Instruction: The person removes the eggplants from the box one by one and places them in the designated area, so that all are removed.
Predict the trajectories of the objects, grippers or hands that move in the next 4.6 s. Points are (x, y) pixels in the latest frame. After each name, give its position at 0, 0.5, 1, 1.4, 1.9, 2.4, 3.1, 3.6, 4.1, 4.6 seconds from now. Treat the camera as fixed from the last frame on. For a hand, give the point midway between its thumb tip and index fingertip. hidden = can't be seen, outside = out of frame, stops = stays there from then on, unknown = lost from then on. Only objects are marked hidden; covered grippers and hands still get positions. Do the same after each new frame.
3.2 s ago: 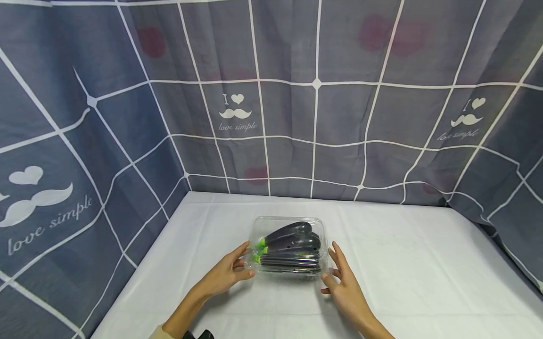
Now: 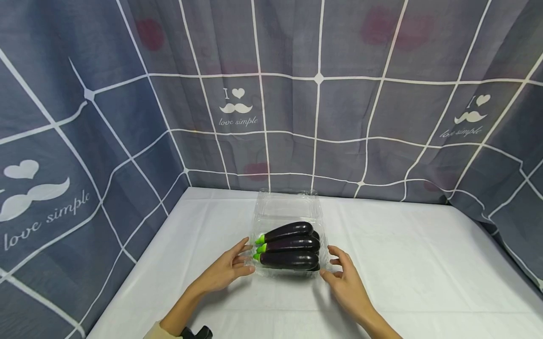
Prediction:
dark purple eggplant with green stem: (287, 230) (287, 230) (287, 230) (287, 230) (286, 230) (286, 229) (285, 230) (285, 230) (288, 216) (300, 212)
right hand: (322, 260) (316, 251) (302, 228) (289, 220) (282, 225) (284, 229) (286, 229) (286, 228) (290, 215) (298, 214)

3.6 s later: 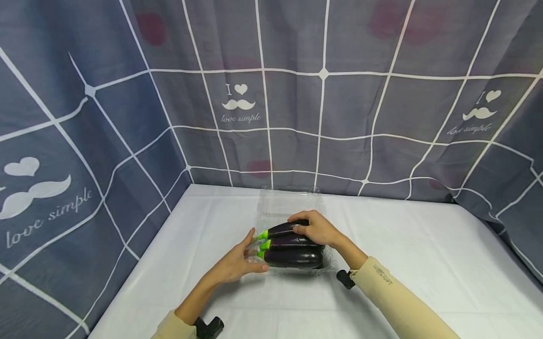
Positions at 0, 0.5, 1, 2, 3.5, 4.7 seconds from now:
dark purple eggplant with green stem: (288, 228) (291, 214) (303, 210) (338, 223) (346, 252) (344, 255)
right hand: (289, 226) (293, 213) (302, 212) (333, 220) (341, 246) (342, 247)

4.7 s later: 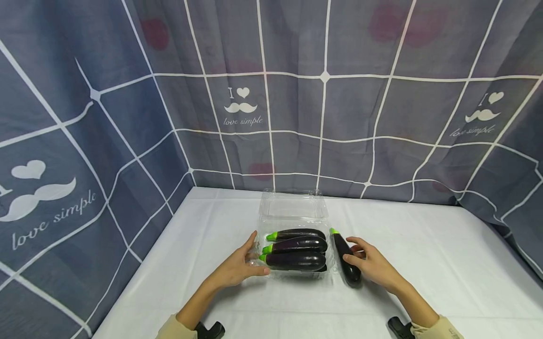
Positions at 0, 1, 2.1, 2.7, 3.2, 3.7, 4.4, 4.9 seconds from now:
right hand: (344, 250) (346, 250) (350, 250) (351, 246) (346, 242) (331, 242) (304, 232) (291, 233)

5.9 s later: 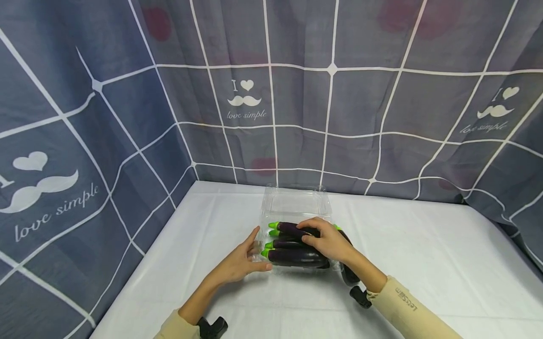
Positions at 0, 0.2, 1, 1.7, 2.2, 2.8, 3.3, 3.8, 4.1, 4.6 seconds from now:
dark purple eggplant with green stem: (300, 231) (300, 229) (300, 229) (318, 217) (331, 221) (350, 228) (365, 236) (373, 247) (373, 252) (372, 255)
right hand: (297, 234) (297, 235) (297, 233) (312, 221) (326, 219) (347, 226) (364, 234) (370, 244) (369, 249) (368, 251)

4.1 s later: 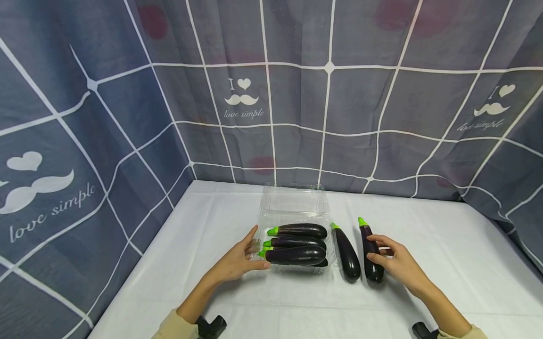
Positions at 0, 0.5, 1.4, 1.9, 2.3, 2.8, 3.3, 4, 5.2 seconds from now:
right hand: (367, 247) (366, 249) (363, 249) (363, 251) (363, 250) (364, 250) (364, 250) (366, 244) (324, 245)

